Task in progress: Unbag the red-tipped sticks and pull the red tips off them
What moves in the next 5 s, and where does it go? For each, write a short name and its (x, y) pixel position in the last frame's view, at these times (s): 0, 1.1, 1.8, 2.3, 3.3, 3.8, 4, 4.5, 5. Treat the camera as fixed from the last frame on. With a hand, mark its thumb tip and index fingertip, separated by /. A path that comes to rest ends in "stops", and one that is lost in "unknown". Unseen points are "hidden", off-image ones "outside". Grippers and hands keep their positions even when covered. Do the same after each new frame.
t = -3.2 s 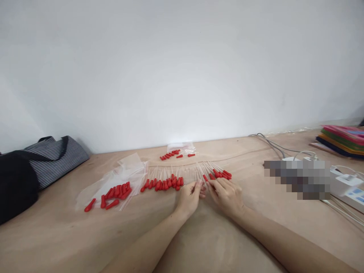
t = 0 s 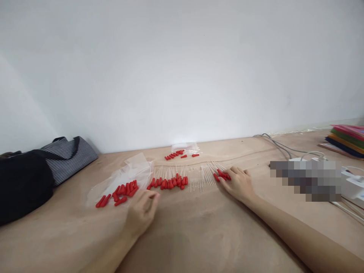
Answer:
red rubber tip: (221, 174) (185, 203) (175, 202) (168, 193) (115, 194) hidden hidden hidden hidden
clear glass stick: (214, 166) (197, 198) (212, 187) (209, 173) hidden hidden hidden hidden hidden
red rubber tip: hidden hidden hidden hidden (222, 173) (222, 173) (221, 171) (183, 193) (184, 204)
clear glass stick: hidden hidden hidden hidden hidden (215, 166) (214, 163) (195, 183) (192, 203)
left hand: (156, 195)/(156, 198) (191, 204)/(191, 206) (178, 201)/(179, 206) (168, 196)/(170, 193) (119, 187)/(116, 190) (171, 198)/(174, 199) (189, 195)/(193, 196) (188, 193)/(188, 195) (184, 204)/(181, 211)
right hand: (221, 176)/(224, 176) (200, 197)/(194, 194) (216, 187)/(213, 189) (210, 168)/(209, 169) (227, 178)/(225, 176) (224, 177)/(225, 179) (224, 176)/(223, 178) (201, 194)/(199, 191) (196, 202)/(200, 205)

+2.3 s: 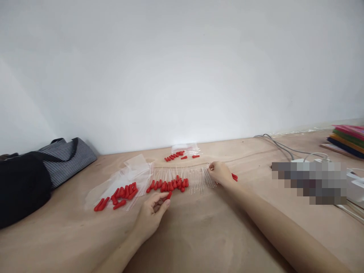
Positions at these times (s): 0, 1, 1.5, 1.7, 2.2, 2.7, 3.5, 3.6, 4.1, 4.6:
red rubber tip: (168, 196) (114, 197) hidden hidden hidden hidden hidden hidden hidden hidden
red rubber tip: hidden (223, 175) (223, 175) (222, 173) (184, 196) (185, 207) (148, 187) (136, 184) (121, 193) (121, 197)
clear glass stick: hidden hidden (216, 168) (215, 165) (196, 185) (193, 206) (212, 174) (211, 175) hidden hidden
left hand: (168, 200)/(170, 195) (118, 190)/(116, 192) (172, 201)/(175, 202) (190, 198)/(194, 199) (189, 196)/(189, 198) (185, 208)/(182, 214) (152, 190)/(151, 185) (140, 188)/(138, 185) (129, 192)/(126, 193) (131, 197)/(127, 195)
right hand: (211, 169)/(210, 171) (228, 180)/(226, 178) (226, 179)/(227, 181) (225, 178)/(225, 180) (202, 197)/(200, 193) (197, 206)/(201, 209) (213, 169)/(212, 174) (212, 170)/(211, 173) (217, 172)/(216, 173) (225, 181)/(224, 180)

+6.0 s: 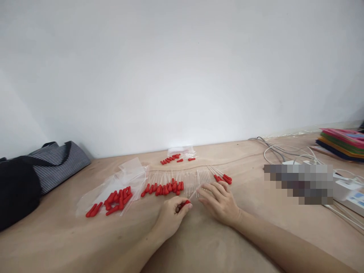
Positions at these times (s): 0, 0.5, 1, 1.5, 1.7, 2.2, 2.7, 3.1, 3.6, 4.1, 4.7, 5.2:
red rubber tip: (185, 202) (186, 216) (163, 206) (115, 195) (115, 197) (112, 202) hidden hidden hidden hidden hidden hidden
clear glass stick: (196, 191) (195, 215) (213, 177) (210, 177) (210, 178) hidden hidden hidden hidden hidden hidden hidden
red rubber tip: (217, 178) (217, 178) (217, 178) (217, 178) (217, 178) (217, 178) (218, 179) (212, 176) (182, 202) (186, 210) (176, 209) (151, 197)
clear glass stick: hidden (211, 172) (211, 172) (211, 172) (211, 172) (211, 172) (212, 172) (209, 168) (192, 188) (194, 209) (209, 188) (214, 176)
left hand: (191, 205)/(192, 208) (189, 218)/(184, 225) (164, 209)/(164, 210) (118, 198)/(114, 196) (118, 199)/(115, 198) (119, 199)/(113, 197) (164, 207)/(166, 210) (184, 204)/(187, 205) (189, 203)/(186, 208) (188, 213)/(185, 218) (180, 209)/(178, 216) (155, 200)/(154, 192)
right hand: (202, 199)/(197, 193) (197, 211)/(197, 213) (216, 186)/(209, 179) (215, 179)/(210, 180) (213, 179)/(209, 180) (226, 178)/(224, 176) (219, 181)/(221, 180) (216, 181)/(215, 184) (196, 206)/(189, 201) (198, 207)/(198, 211) (215, 190)/(212, 190) (217, 174)/(215, 177)

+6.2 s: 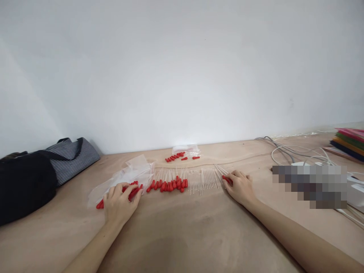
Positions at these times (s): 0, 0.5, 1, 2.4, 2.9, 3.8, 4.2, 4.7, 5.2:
red rubber tip: (226, 178) (222, 174) (194, 198) (182, 209) (147, 183) (136, 191) hidden hidden hidden
clear glass stick: (219, 171) (215, 165) (187, 178) (217, 179) (219, 178) hidden hidden hidden hidden
red rubber tip: (230, 179) (230, 179) (230, 179) (230, 179) (230, 179) (230, 179) (229, 176) (217, 185) (188, 200)
clear glass stick: (222, 171) (222, 171) (222, 171) (222, 171) (222, 171) (222, 171) (222, 169) (207, 172) (201, 187)
left hand: (140, 189)/(136, 187) (182, 204)/(186, 205) (196, 190)/(196, 195) (182, 209)/(182, 217) (148, 189)/(147, 183) (143, 190)/(142, 188) (167, 203)/(169, 204) (186, 200)/(190, 199) (192, 203)/(195, 201)
right hand: (225, 179)/(225, 180) (223, 177)/(225, 182) (206, 197)/(205, 198) (222, 185)/(217, 182) (224, 177)/(223, 179) (225, 176)/(230, 179) (227, 176)/(230, 180) (214, 179)/(217, 187) (211, 190)/(211, 187)

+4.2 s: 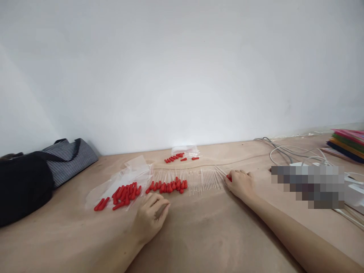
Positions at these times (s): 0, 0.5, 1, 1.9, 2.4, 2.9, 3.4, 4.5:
red rubber tip: (229, 177) (217, 186) (188, 201) (182, 210) (137, 184) (128, 188) (131, 193) hidden
clear glass stick: (221, 170) (207, 173) (201, 188) (204, 205) (220, 177) (217, 178) hidden hidden
red rubber tip: (229, 178) (229, 178) (229, 178) (229, 178) (229, 177) (229, 176) (229, 175) (182, 204)
clear glass stick: hidden (221, 171) (221, 171) (221, 171) (221, 171) (221, 171) (221, 171) (195, 201)
left hand: (166, 204)/(169, 206) (186, 201)/(189, 201) (192, 204)/(195, 202) (181, 209)/(182, 221) (140, 187)/(141, 182) (131, 189)/(129, 189) (138, 189)/(136, 187) (187, 204)/(191, 203)
right hand: (227, 177)/(230, 181) (214, 179)/(216, 188) (211, 191)/(211, 188) (212, 204)/(209, 206) (224, 176)/(221, 176) (220, 178)/(218, 181) (225, 175)/(225, 175) (202, 199)/(202, 199)

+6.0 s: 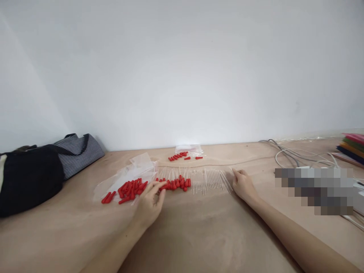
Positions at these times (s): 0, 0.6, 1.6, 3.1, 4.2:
red rubber tip: (161, 187) (133, 188) hidden hidden hidden
red rubber tip: hidden hidden (178, 183) (179, 202) (186, 202)
left hand: (163, 189)/(166, 184) (139, 186)/(136, 186) (181, 180)/(180, 182) (181, 202)/(184, 203) (184, 203)/(183, 200)
right hand: (236, 178)/(229, 173) (230, 179)/(223, 180) (226, 178)/(224, 175) (220, 186)/(210, 181) (190, 209)/(186, 202)

